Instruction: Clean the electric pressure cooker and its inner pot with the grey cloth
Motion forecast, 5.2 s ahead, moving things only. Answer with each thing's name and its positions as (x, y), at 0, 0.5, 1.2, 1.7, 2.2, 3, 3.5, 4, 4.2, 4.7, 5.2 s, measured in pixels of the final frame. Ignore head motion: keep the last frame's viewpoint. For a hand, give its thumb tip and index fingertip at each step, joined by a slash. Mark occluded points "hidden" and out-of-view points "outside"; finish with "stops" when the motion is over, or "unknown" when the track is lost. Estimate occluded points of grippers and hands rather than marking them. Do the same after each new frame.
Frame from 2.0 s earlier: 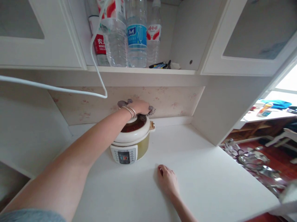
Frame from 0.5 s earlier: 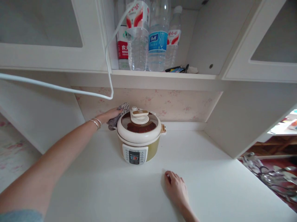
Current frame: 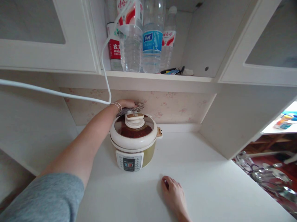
cream and gold electric pressure cooker: (134, 141) (134, 141) (134, 141) (134, 141) (134, 141) (134, 141) (131, 144) (135, 142) (147, 140) (175, 136) hidden
grey cloth: (138, 124) (167, 127) (138, 153) (102, 161) (131, 219) (187, 206) (203, 199) (203, 192) stops
right hand: (165, 181)/(162, 181) (165, 180)/(162, 182) (164, 183)/(162, 184) (165, 184)/(162, 184) (164, 182)/(163, 181) (177, 219)/(169, 197) (193, 213)/(187, 193) (190, 209)/(185, 191) (189, 209)/(185, 190) (190, 207)/(185, 189) (192, 207)/(186, 190)

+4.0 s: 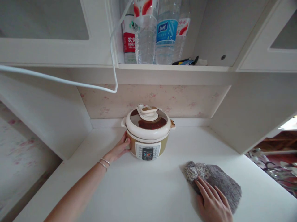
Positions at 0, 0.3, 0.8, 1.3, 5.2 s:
cream and gold electric pressure cooker: (148, 133) (159, 131) (186, 129) hidden (197, 130)
left hand: (132, 137)/(131, 130) (144, 137)/(138, 130) (174, 135)/(163, 127) unknown

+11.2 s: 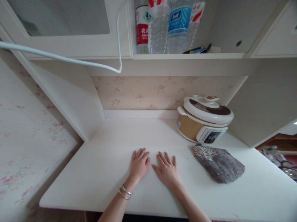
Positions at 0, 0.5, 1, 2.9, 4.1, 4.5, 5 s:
cream and gold electric pressure cooker: (204, 120) (204, 120) (205, 118) hidden (114, 117) stops
grey cloth: (219, 163) (219, 163) (219, 163) (219, 163) (210, 160) (168, 158) (98, 167)
left hand: (148, 158)/(150, 153) (148, 158)/(152, 155) (182, 112)/(183, 118) unknown

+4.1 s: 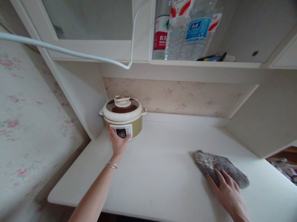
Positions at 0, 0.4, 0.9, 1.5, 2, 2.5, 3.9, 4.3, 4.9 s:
grey cloth: (219, 168) (176, 163) (107, 166) (108, 161) stops
left hand: (130, 134)/(111, 127) (123, 151)/(117, 146) (114, 173)/(113, 168) (130, 167)/(133, 167) (153, 167)/(155, 170) (152, 169)/(156, 172) unknown
right hand: (209, 179)/(212, 170) (168, 179)/(170, 166) (116, 186)/(108, 173) (173, 165)/(173, 161) (175, 168)/(174, 162) stops

